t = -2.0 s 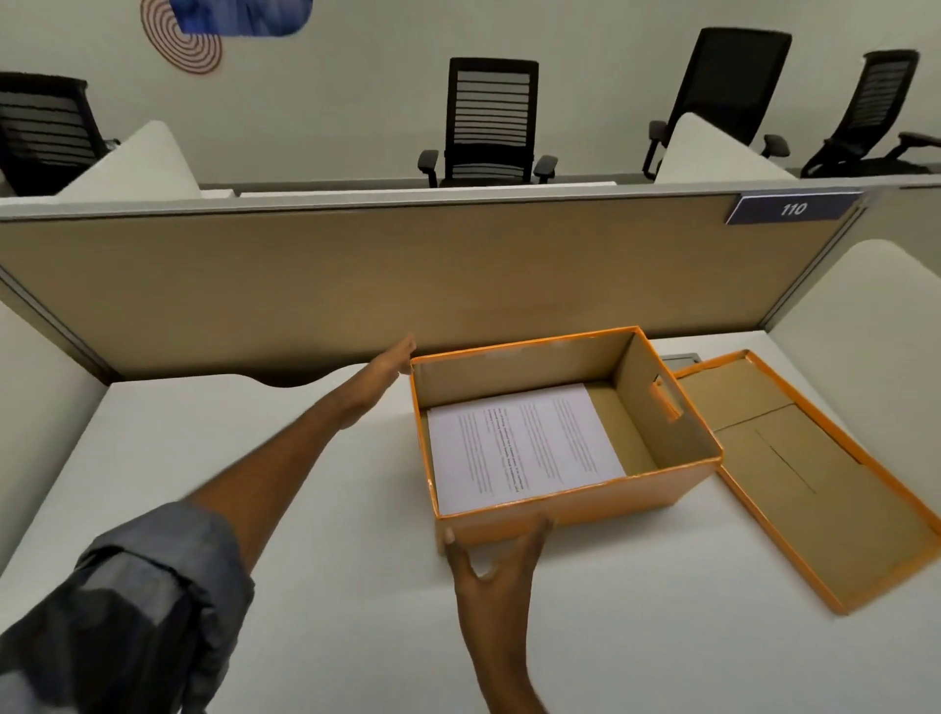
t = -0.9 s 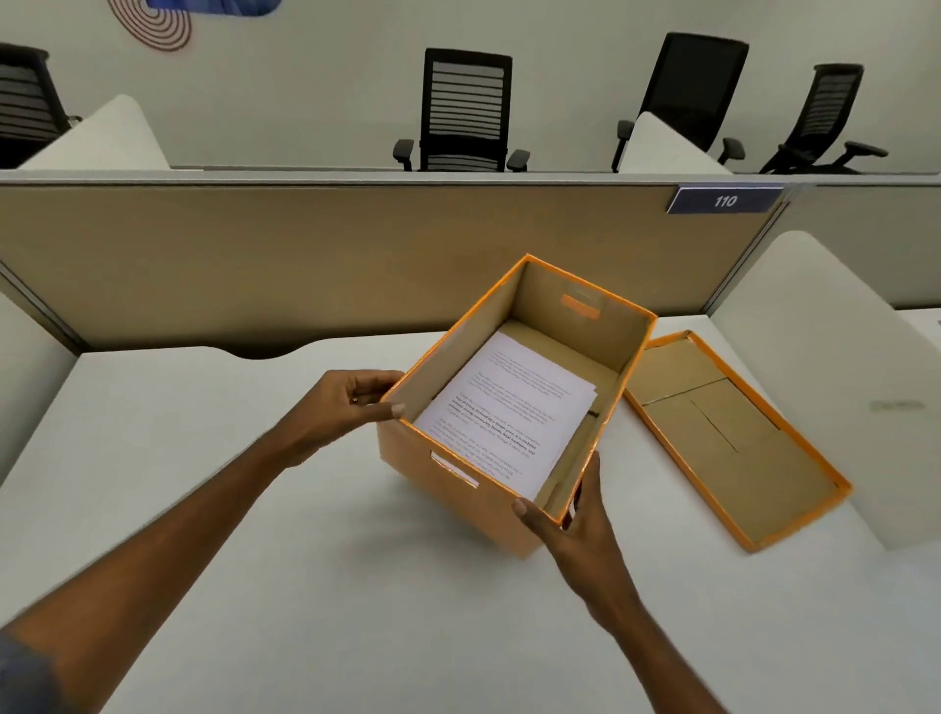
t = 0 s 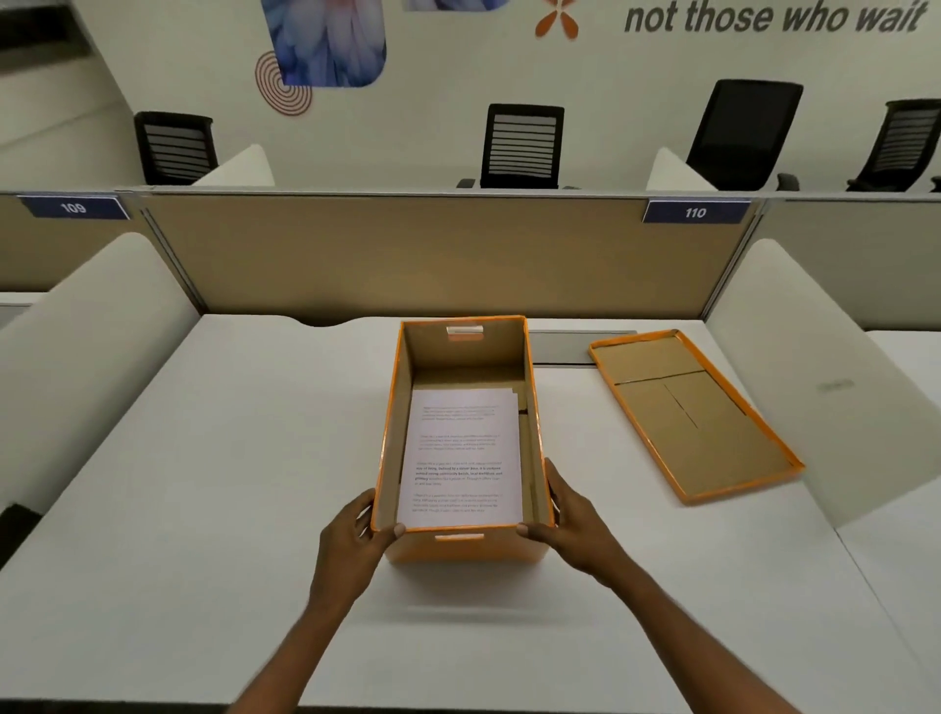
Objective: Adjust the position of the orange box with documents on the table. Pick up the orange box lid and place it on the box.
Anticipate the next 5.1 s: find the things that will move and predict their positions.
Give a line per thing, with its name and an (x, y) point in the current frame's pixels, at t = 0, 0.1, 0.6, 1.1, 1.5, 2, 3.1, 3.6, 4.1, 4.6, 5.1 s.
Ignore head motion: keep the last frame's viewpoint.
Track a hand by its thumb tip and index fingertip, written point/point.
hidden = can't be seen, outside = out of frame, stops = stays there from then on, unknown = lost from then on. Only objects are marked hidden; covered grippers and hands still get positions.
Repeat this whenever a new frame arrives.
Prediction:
orange box lid: (692, 411) (692, 411) (692, 411) (692, 411) (692, 411) (692, 411) (680, 413) (651, 376) (574, 389) (565, 333) (487, 404)
left hand: (402, 531)/(389, 494) (400, 530)/(390, 494) (407, 524)/(374, 478) (632, 554)/(586, 469) (739, 536)/(702, 472) (719, 528)/(698, 504) (677, 504)/(644, 446) (603, 486)/(580, 417) (557, 503)/(605, 444) (595, 446)/(573, 424) (420, 484)/(385, 468)
right hand: (515, 527)/(531, 457) (515, 529)/(527, 462) (540, 519)/(595, 451) (657, 519)/(705, 457) (753, 500)/(780, 452) (768, 496)/(766, 465) (755, 504)/(776, 447) (773, 459)/(758, 438) (673, 485)/(648, 463) (559, 501)/(536, 482) (570, 497)/(583, 462)

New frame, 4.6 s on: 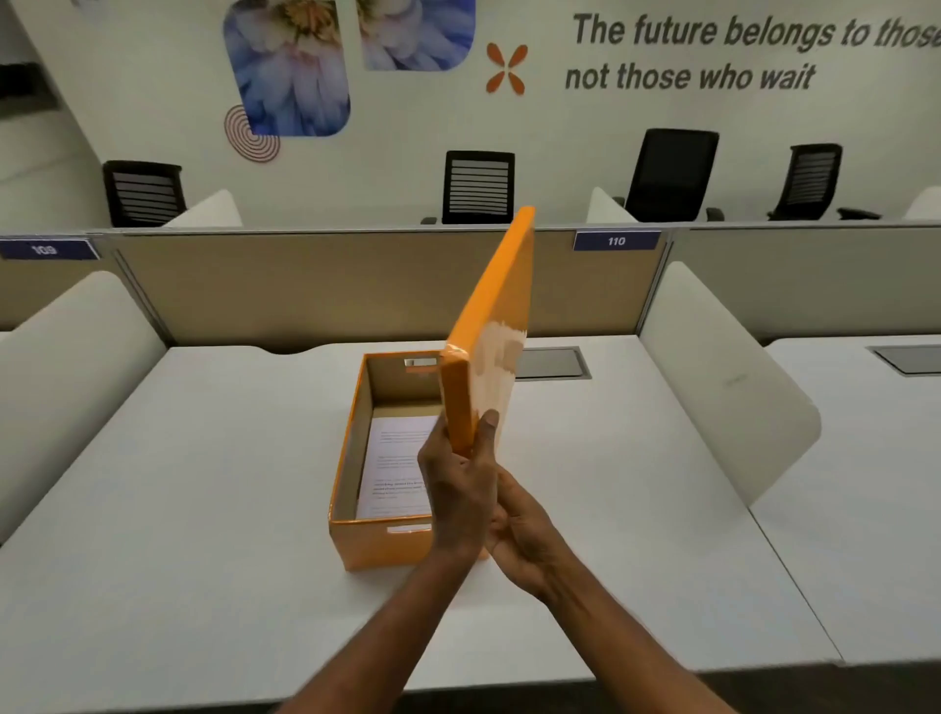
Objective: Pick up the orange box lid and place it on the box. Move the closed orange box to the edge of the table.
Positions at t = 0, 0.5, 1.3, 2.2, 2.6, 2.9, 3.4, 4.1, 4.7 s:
orange cardboard box with documents: (394, 459) (394, 459) (394, 459) (394, 459) (394, 459) (394, 459) (394, 459) (394, 459) (408, 474)
orange box lid: (490, 339) (434, 409) (411, 429) (400, 443) (417, 468) (422, 476) (419, 471) (402, 437) (400, 443)
left hand: (496, 416)/(476, 398) (366, 468)/(337, 460) (351, 496)/(343, 488) (334, 492)/(304, 469) (382, 372)/(367, 355) (399, 366)/(393, 353) (402, 364)/(390, 341) (393, 504)/(405, 463) (327, 507)/(318, 491)
right hand: (480, 472)/(465, 461) (499, 477)/(514, 451) (466, 481)/(480, 459) (467, 467)/(477, 456) (429, 359)/(443, 347) (426, 362)/(442, 351) (425, 359)/(441, 341) (423, 494)/(446, 451) (454, 518)/(470, 499)

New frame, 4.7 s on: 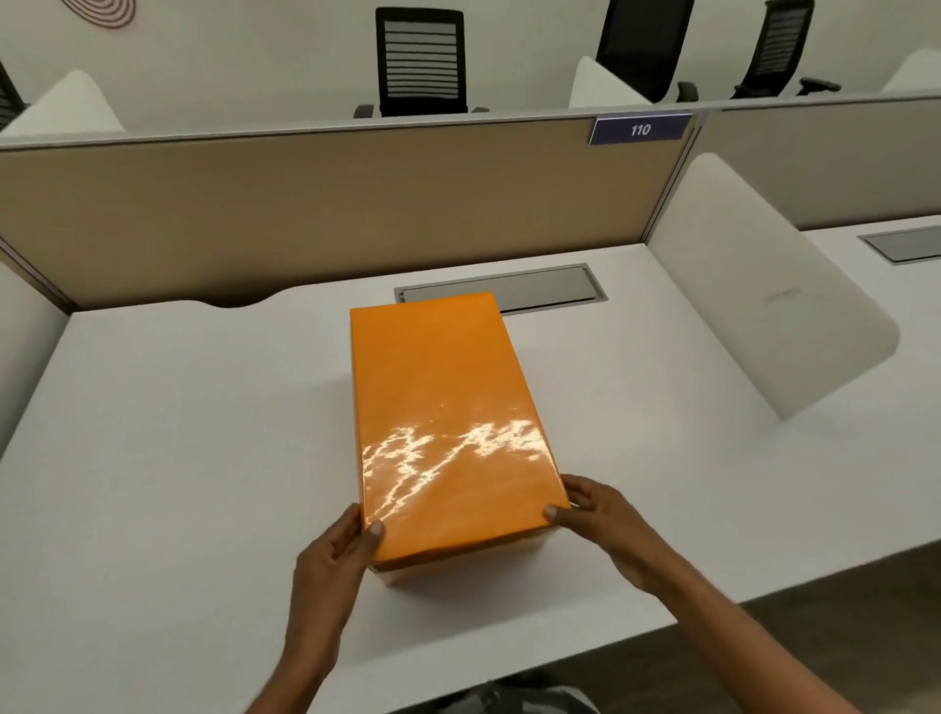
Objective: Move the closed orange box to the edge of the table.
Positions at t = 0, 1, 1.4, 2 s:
orange cardboard box with documents: (448, 449) (334, 459) (180, 423) (96, 389)
orange box lid: (447, 423) (306, 439) (96, 391) (6, 338)
left hand: (385, 525)/(360, 500) (201, 584)/(177, 547) outside outside
right hand: (542, 510)/(544, 478) (424, 534)/(430, 496) (212, 483)/(224, 456) (93, 414)/(84, 402)

